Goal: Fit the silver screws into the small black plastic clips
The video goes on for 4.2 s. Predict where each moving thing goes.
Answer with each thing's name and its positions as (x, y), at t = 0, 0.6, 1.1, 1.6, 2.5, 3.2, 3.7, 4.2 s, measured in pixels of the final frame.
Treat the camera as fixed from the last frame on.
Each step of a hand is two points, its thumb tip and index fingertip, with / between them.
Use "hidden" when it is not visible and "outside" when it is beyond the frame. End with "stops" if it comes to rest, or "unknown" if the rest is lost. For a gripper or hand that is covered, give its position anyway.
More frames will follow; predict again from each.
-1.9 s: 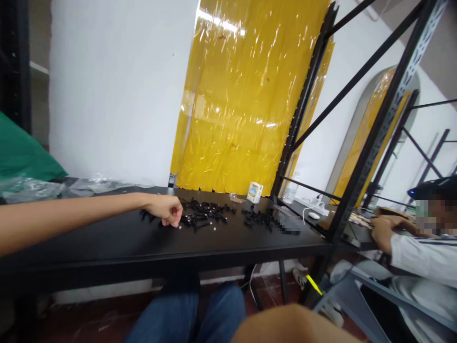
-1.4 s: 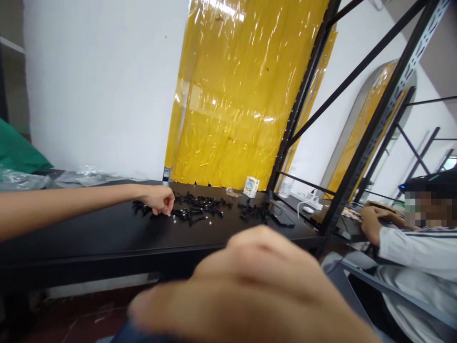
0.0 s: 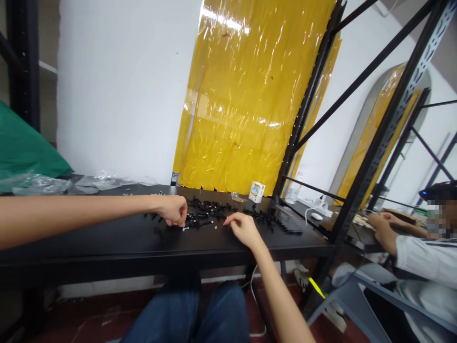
left hand: (182, 227)/(182, 225) (180, 225)/(179, 226) (179, 216)/(181, 218) (189, 227)/(186, 226) (169, 218)/(167, 224) (137, 197)/(134, 201) (156, 223)/(161, 221) (197, 221)/(197, 223)
right hand: (235, 222)/(225, 225) (198, 232)/(187, 223) (196, 229)/(199, 217) (200, 226)/(201, 215) (201, 226)/(203, 214) (202, 228)/(203, 216) (202, 227)/(203, 216) (205, 224)/(204, 213)

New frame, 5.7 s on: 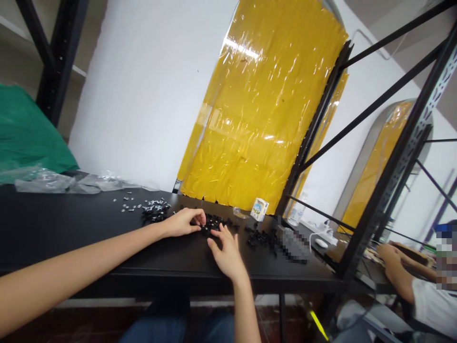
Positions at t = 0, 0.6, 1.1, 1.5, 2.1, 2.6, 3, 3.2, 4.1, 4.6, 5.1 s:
small black plastic clip: hidden hidden hidden hidden hidden hidden (219, 222) (218, 227) (304, 270) stops
left hand: (201, 230)/(204, 226) (203, 231)/(207, 230) (194, 220)/(203, 224) (213, 247)/(223, 242) (210, 234)/(216, 235) (208, 230)/(210, 232) (214, 222)/(218, 221) (215, 227)/(220, 224) (211, 233)/(212, 231) (216, 234)/(223, 228) (215, 233)/(221, 229)
right hand: (210, 241)/(210, 232) (209, 239)/(212, 231) (230, 232)/(229, 221) (240, 231)/(238, 223) (239, 231)/(236, 223) (238, 231)/(233, 224) (220, 236)/(215, 231) (219, 234)/(211, 229) (220, 237)/(219, 233) (224, 231)/(218, 229) (224, 230)/(222, 226)

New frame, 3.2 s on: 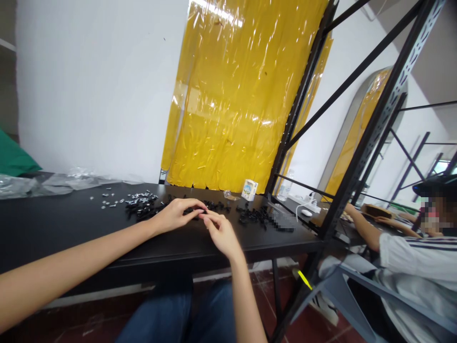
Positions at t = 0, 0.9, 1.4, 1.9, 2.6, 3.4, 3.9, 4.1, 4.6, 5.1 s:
small black plastic clip: (205, 212) (287, 239) stops
left hand: (202, 212)/(208, 209) (200, 218)/(201, 216) (204, 218)/(211, 212) (203, 217)/(209, 213) (204, 215)/(204, 217) (210, 212)/(207, 219) (211, 208)/(203, 224) (210, 209)/(205, 218) (211, 208)/(202, 225) (211, 209)/(205, 220)
right hand: (206, 218)/(199, 215) (210, 221)/(209, 217) (211, 215)/(206, 214) (211, 214)/(210, 210) stops

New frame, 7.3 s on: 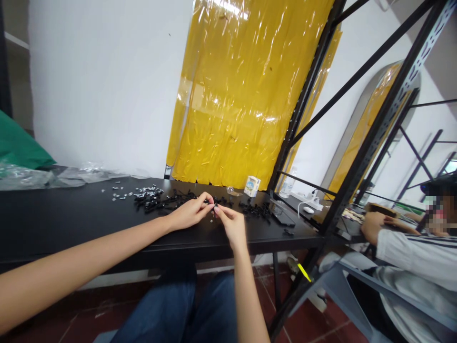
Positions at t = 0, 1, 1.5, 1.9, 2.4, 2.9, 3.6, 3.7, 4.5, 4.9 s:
small black plastic clip: (214, 207) (213, 207) (214, 206) (213, 207) (212, 209) (213, 207) (212, 207) (212, 208) (205, 200) (193, 181)
left hand: (214, 207)/(213, 206) (213, 206)/(209, 211) (214, 205)/(212, 210) (213, 207)/(210, 207) (211, 206)/(207, 208) (213, 204)/(209, 212) (213, 200)/(203, 219) (213, 201)/(206, 216) (206, 194)/(201, 203) (194, 182)/(195, 178)
right hand: (216, 208)/(215, 204) (213, 211)/(213, 205) (215, 209)/(214, 205) (214, 209)/(214, 205) (212, 212)/(212, 207) (214, 210)/(213, 205) (214, 210)/(213, 206) (214, 210)/(214, 205) (206, 197)/(203, 197) (193, 181)/(194, 180)

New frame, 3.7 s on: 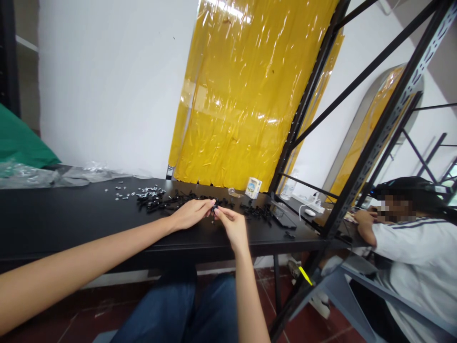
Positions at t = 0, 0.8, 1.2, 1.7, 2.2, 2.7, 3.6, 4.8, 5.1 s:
small black plastic clip: (214, 209) (207, 201) (195, 182) (189, 186) (191, 183) (192, 186) (165, 174) (188, 190) (186, 201)
left hand: (215, 202)/(207, 217) (208, 195)/(202, 204) (196, 183)/(197, 178) (190, 180)/(191, 181) (190, 181)/(189, 183) (192, 186)/(189, 184) (175, 171)/(173, 172) (192, 192)/(192, 193) (190, 209)/(190, 207)
right hand: (216, 211)/(215, 206) (208, 198)/(204, 198) (195, 182)/(196, 181) (192, 187)/(192, 184) (195, 185)/(189, 186) (194, 186)/(192, 185) (205, 187)/(197, 189) (230, 181)/(220, 177) (227, 181)/(219, 178)

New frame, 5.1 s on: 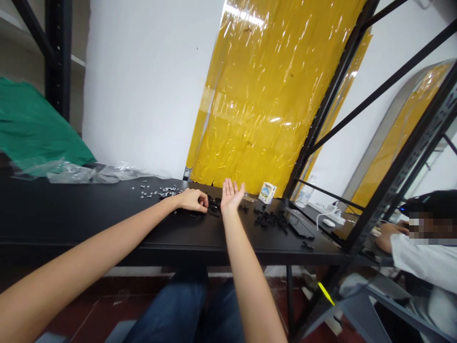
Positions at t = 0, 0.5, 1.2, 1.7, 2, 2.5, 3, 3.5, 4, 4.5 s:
small black plastic clip: (203, 202) (208, 188) stops
left hand: (206, 210)/(207, 208) (208, 186)/(203, 193) (209, 186)/(208, 185) (209, 184)/(206, 187) (207, 183)/(204, 187) (206, 178)/(201, 191) (207, 182)/(203, 188) (206, 178)/(201, 193) (206, 181)/(202, 188) (206, 180)/(201, 192)
right hand: (244, 185)/(235, 181) (211, 186)/(210, 185) (209, 186)/(207, 186) (209, 185)/(208, 184) stops

